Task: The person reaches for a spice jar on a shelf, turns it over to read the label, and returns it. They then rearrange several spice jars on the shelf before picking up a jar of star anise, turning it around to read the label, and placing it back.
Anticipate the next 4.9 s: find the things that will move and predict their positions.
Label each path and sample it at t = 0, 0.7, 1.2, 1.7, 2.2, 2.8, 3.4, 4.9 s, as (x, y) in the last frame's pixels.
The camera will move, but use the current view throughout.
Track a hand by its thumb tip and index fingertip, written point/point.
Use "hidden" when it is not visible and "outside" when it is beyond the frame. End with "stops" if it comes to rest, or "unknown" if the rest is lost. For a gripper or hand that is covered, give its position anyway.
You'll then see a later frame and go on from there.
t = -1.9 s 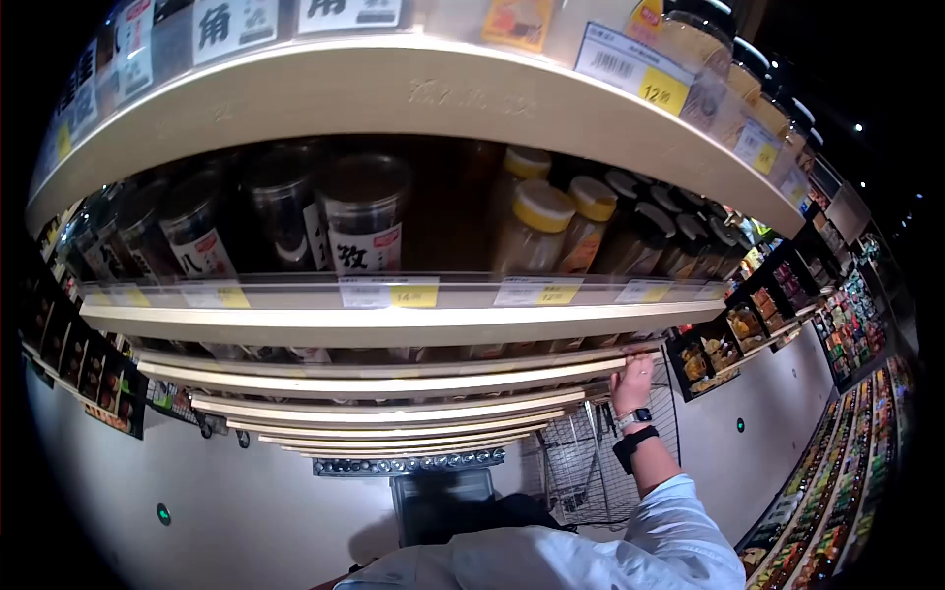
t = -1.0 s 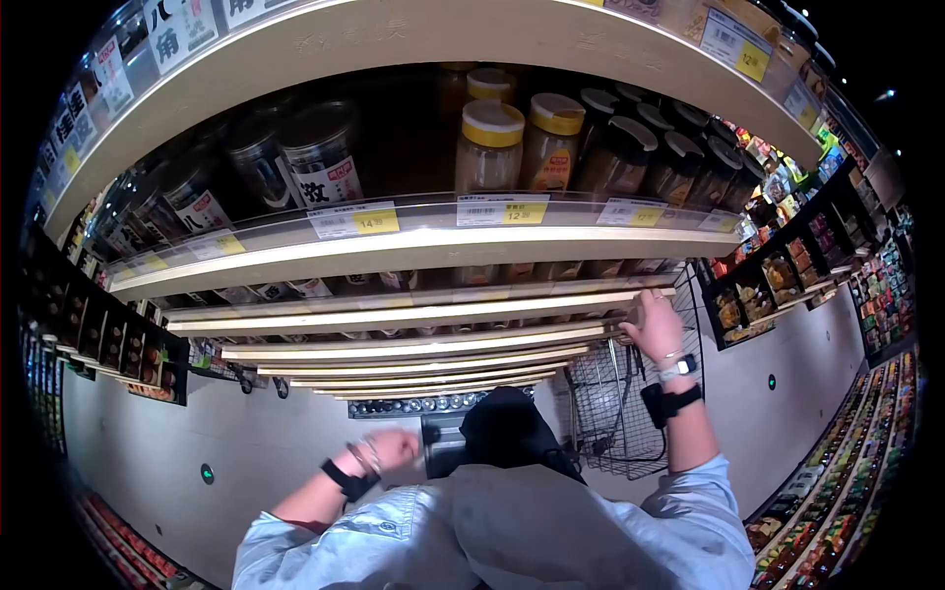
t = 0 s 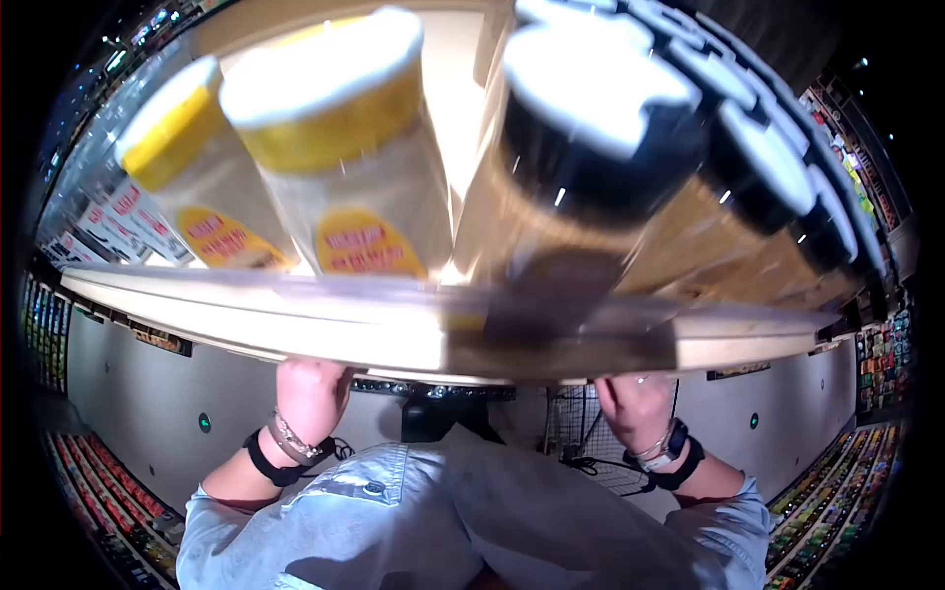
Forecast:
brown spice jar with black and white lid: hidden (852, 263) (852, 263) (852, 263) (851, 268) (894, 274) hidden hidden
left hand: (349, 362)/(347, 364) (355, 358)/(358, 341) (357, 358)/(358, 333) (354, 352)/(355, 326) (351, 356)/(351, 325) (357, 356)/(352, 333) (359, 355)/(349, 335) (365, 353)/(353, 342)
right hand: (603, 377)/(608, 373) (582, 396)/(587, 389) (575, 402)/(577, 395) (823, 363)/(847, 358) (831, 281)/(865, 239) (887, 283)/(895, 252) unknown

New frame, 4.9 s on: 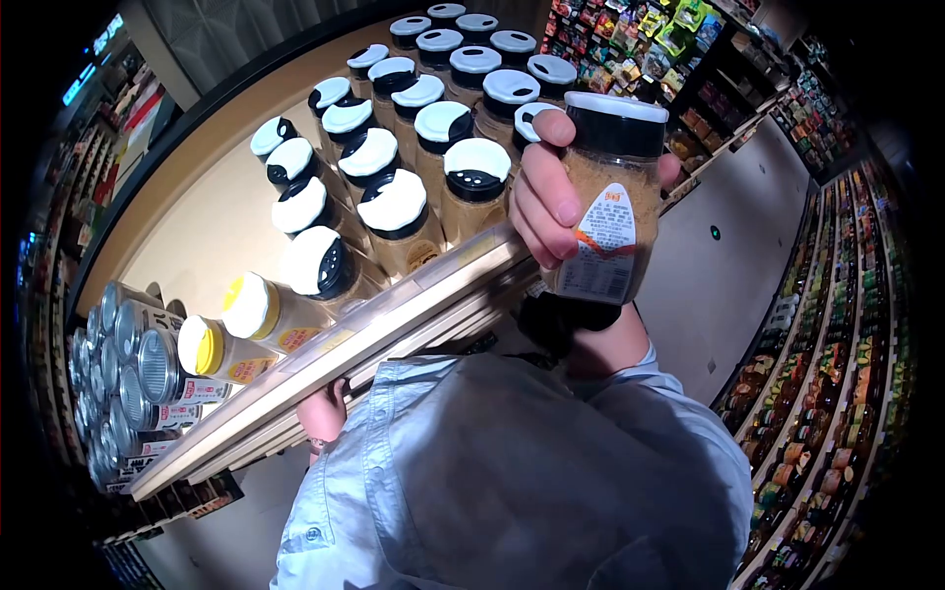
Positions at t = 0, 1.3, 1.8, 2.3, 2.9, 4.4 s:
brown spice jar with black and white lid: (605, 199) (483, 214) (478, 222) (460, 244) (461, 231) (304, 444)
left hand: (340, 377)/(329, 376) (341, 378)/(333, 374) (341, 378)/(332, 374) (342, 379)/(331, 375) (342, 378)/(333, 374) (324, 506)/(236, 467)
right hand: (695, 164)/(551, 116) (431, 290)/(455, 141) (416, 282)/(471, 134) (409, 321)/(450, 200) (408, 308)/(476, 199) (328, 467)/(252, 413)

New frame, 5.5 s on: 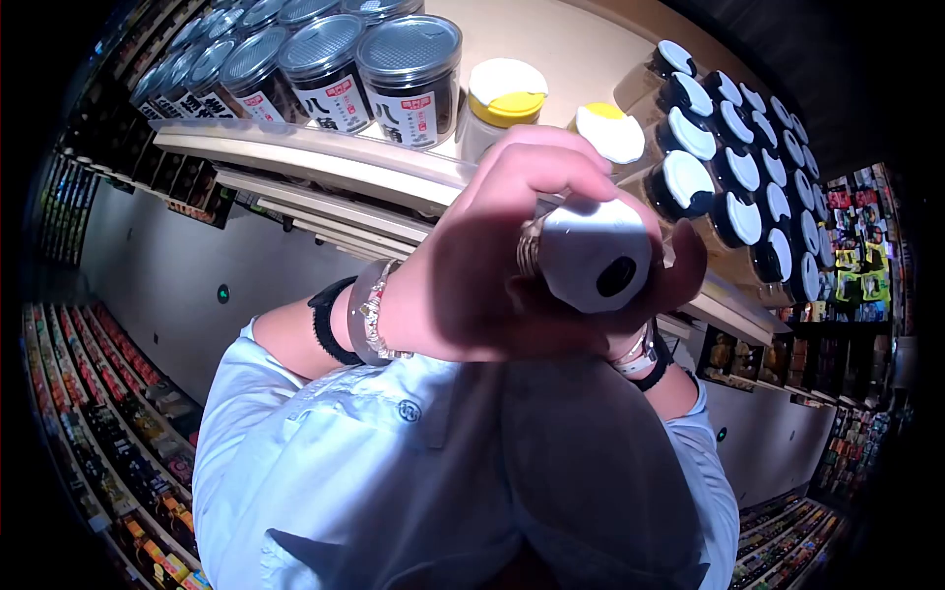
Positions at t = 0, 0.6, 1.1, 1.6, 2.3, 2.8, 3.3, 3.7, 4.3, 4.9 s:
brown spice jar with black and white lid: (583, 255) (801, 346) (820, 379) (820, 404) (817, 405) (828, 369) (828, 360) (839, 314) (812, 301) (818, 298)
left hand: (577, 332)/(605, 204) (487, 288)/(500, 276) (493, 288)/(509, 265) (472, 280)/(494, 263) (471, 277)/(495, 260) (468, 278)/(494, 260) (469, 279)/(494, 259) (479, 285)/(495, 261) stops
right hand: (542, 292)/(603, 213) (760, 400)/(836, 353) (843, 418)/(844, 337) (838, 428)/(841, 359) (837, 428)/(837, 365) (792, 359)/(850, 386) (791, 330)/(852, 374) (827, 294)/(860, 318) (800, 292)/(830, 287) (850, 284)/(856, 258)

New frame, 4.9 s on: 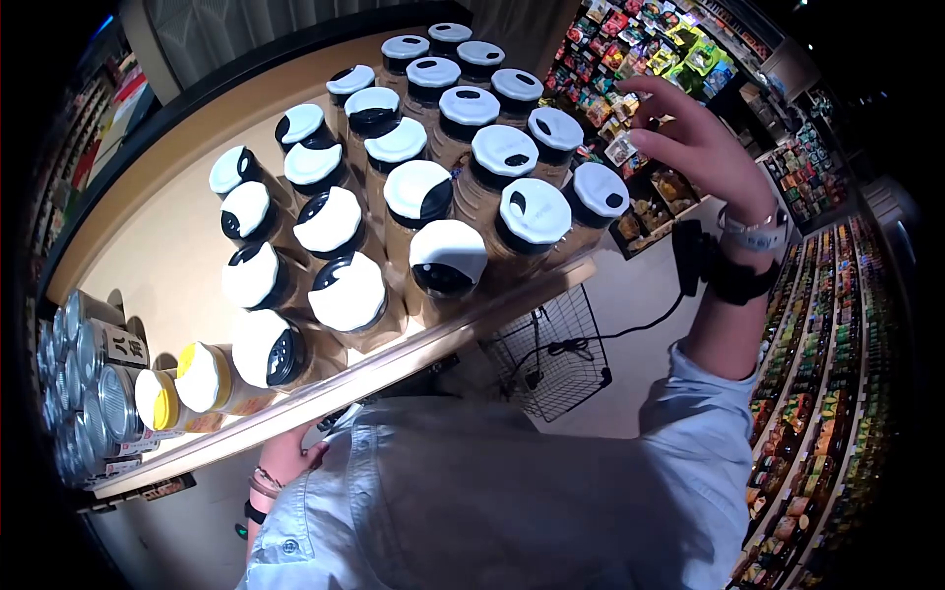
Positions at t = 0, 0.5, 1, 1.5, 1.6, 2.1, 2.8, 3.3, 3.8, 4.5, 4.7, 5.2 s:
brown spice jar with black and white lid: (549, 140) (548, 139) (551, 139) (552, 141) (552, 142) (551, 142) (546, 138) (602, 98) (423, 446) (376, 452) (378, 456) (380, 475)
left hand: (324, 446)/(319, 418) (322, 445)/(317, 417) (321, 446)/(317, 416) (321, 444)/(313, 411) (321, 444)/(313, 411) (321, 445)/(310, 411) (323, 444)/(316, 406) (340, 452)/(349, 428) (347, 449)/(354, 432) (321, 476)/(356, 407) (345, 495)/(350, 413) (356, 526)/(348, 436)
right hand: (629, 135)/(620, 88) (546, 160)/(531, 113) (551, 148)/(532, 104) (570, 153)/(526, 92) (566, 151)/(525, 89) (568, 157)/(519, 90) (552, 160)/(524, 106) (639, 115)/(627, 33) (488, 462)/(464, 426) (425, 475)/(396, 436) (424, 477)/(397, 418) (424, 498)/(401, 440)

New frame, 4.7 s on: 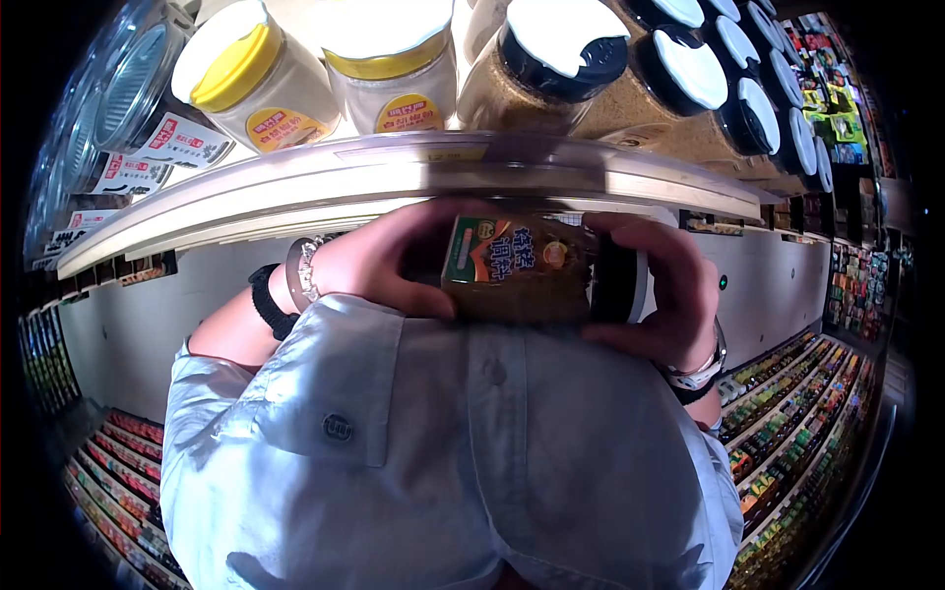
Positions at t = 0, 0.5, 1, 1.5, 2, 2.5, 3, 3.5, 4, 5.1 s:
brown spice jar with black and white lid: (542, 271) (539, 298) (535, 286) (530, 284) (541, 285) (540, 279) (550, 284) (535, 289) (537, 292) (529, 287)
left hand: (449, 312)/(497, 206) (445, 364)/(491, 232) (443, 342)/(495, 215) (440, 304)/(512, 209) (451, 294)/(529, 215) (465, 244)/(499, 234) (490, 225)/(532, 245) (484, 208)/(489, 254) (494, 215)/(517, 242) (478, 213)/(502, 237)
right hand: (580, 323)/(610, 231) (575, 351)/(615, 260) (574, 346)/(609, 242) (563, 374)/(594, 236) (574, 355)/(595, 261) (555, 361)/(582, 248) (549, 364)/(583, 251) (573, 357)/(556, 256) (551, 369)/(567, 235) (573, 354)/(553, 257)

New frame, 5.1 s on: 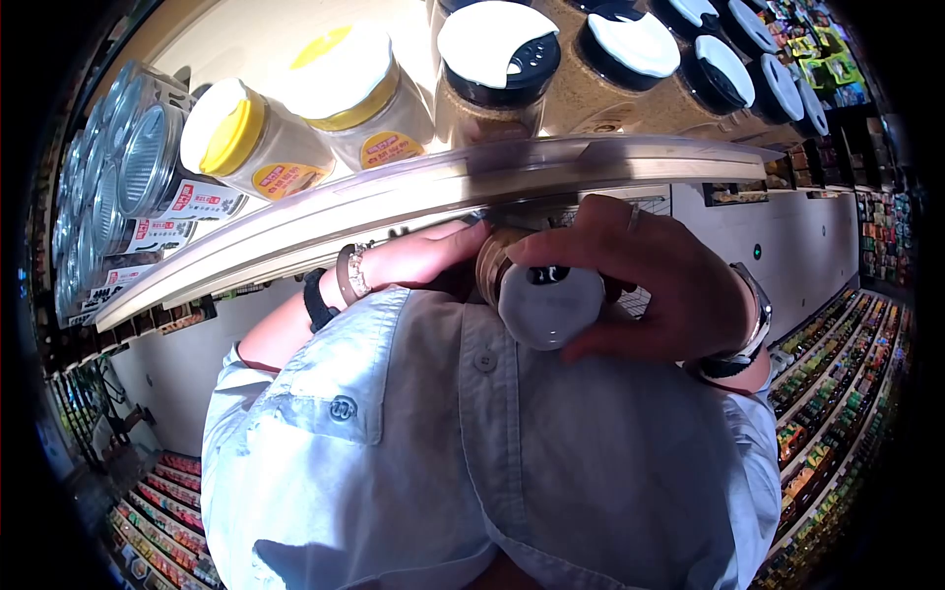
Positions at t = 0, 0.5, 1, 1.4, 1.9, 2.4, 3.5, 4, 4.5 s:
brown spice jar with black and white lid: (533, 285) (533, 285) (548, 281) (567, 272) (570, 277) (623, 275) (772, 51) (774, 57) (771, 60)
left hand: (480, 223)/(511, 241) (484, 219)/(517, 234) (478, 249)/(489, 263) (503, 300)/(528, 239) (513, 306)/(550, 213) (513, 307)/(561, 211) (454, 272)/(490, 247) (462, 271)/(499, 242) (464, 266)/(494, 239)
right hand: (576, 343)/(531, 254) (557, 349)/(541, 251) (568, 345)/(556, 231) (610, 347)/(618, 250) (614, 334)/(626, 262) (641, 341)/(698, 216) (788, 72)/(757, 13) (789, 41)/(758, 22) (785, 36)/(756, 23)

